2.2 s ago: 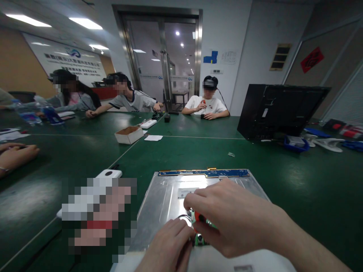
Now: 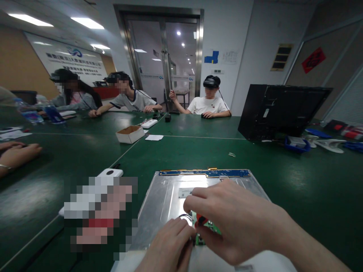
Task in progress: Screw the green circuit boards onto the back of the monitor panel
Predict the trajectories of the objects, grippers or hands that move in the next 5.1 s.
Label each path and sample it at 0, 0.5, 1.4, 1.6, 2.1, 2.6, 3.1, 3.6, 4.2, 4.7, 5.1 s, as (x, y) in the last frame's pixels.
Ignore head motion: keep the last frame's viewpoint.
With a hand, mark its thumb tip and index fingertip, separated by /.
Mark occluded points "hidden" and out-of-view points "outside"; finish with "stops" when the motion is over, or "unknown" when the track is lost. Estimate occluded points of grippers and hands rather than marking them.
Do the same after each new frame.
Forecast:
right hand: (203, 235)/(198, 226) (195, 230)/(197, 224) (205, 236)/(199, 226) (203, 231)/(197, 223) (204, 235)/(200, 227) (198, 230)/(198, 223) (197, 228)/(191, 214) (199, 227)/(195, 219) (200, 227)/(197, 220) (203, 232)/(197, 225) (199, 232)/(196, 223)

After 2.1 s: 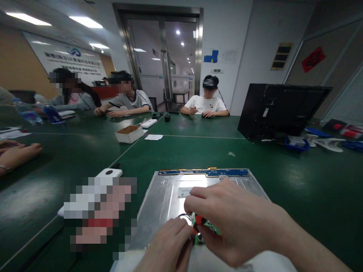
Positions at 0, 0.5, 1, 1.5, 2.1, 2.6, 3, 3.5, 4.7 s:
right hand: (204, 235)/(199, 226) (197, 230)/(198, 223) (196, 227)/(190, 214) (198, 227)/(194, 219) (200, 227)/(196, 220) (202, 231)/(197, 224) (199, 232)/(196, 223) (197, 227)/(194, 219) (200, 229)/(196, 223)

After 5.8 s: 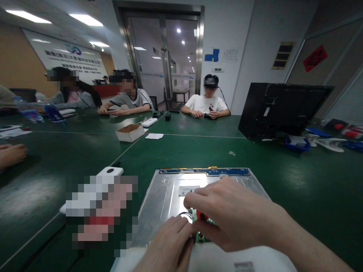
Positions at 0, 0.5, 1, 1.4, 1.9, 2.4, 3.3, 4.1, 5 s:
right hand: (199, 226)/(196, 220) (201, 226)/(196, 219) (194, 229)/(197, 222) (191, 234)/(197, 223) (200, 233)/(195, 225) (199, 227)/(198, 223) (196, 232)/(196, 223) (191, 232)/(197, 220) (196, 225)/(198, 221)

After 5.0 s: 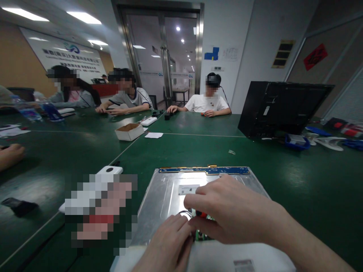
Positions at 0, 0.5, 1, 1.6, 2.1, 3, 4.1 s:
right hand: (195, 223)/(197, 219) (189, 230)/(197, 219) (195, 232)/(196, 222) (199, 228)/(194, 220) (199, 223)/(196, 219) (191, 230)/(194, 216) (198, 221)/(195, 218)

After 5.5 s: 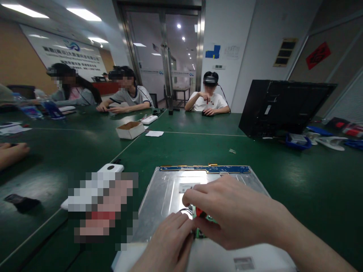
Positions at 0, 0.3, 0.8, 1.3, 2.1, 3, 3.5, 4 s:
right hand: (199, 222)/(195, 217) (193, 226)/(196, 215) (201, 224)/(195, 219) (196, 218)/(197, 215) (199, 221)/(194, 215) (200, 233)/(196, 223) (201, 225)/(196, 219) (200, 224)/(195, 218)

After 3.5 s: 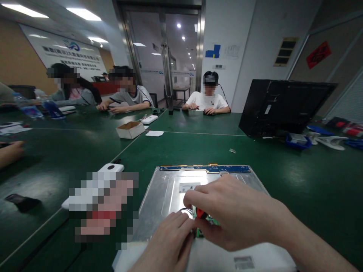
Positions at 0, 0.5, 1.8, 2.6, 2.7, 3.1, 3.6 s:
right hand: (201, 225)/(196, 219) (201, 223)/(196, 217) (200, 224)/(197, 216) (189, 230)/(198, 217) (190, 228)/(198, 217) (200, 222)/(198, 217) (198, 221)/(195, 214)

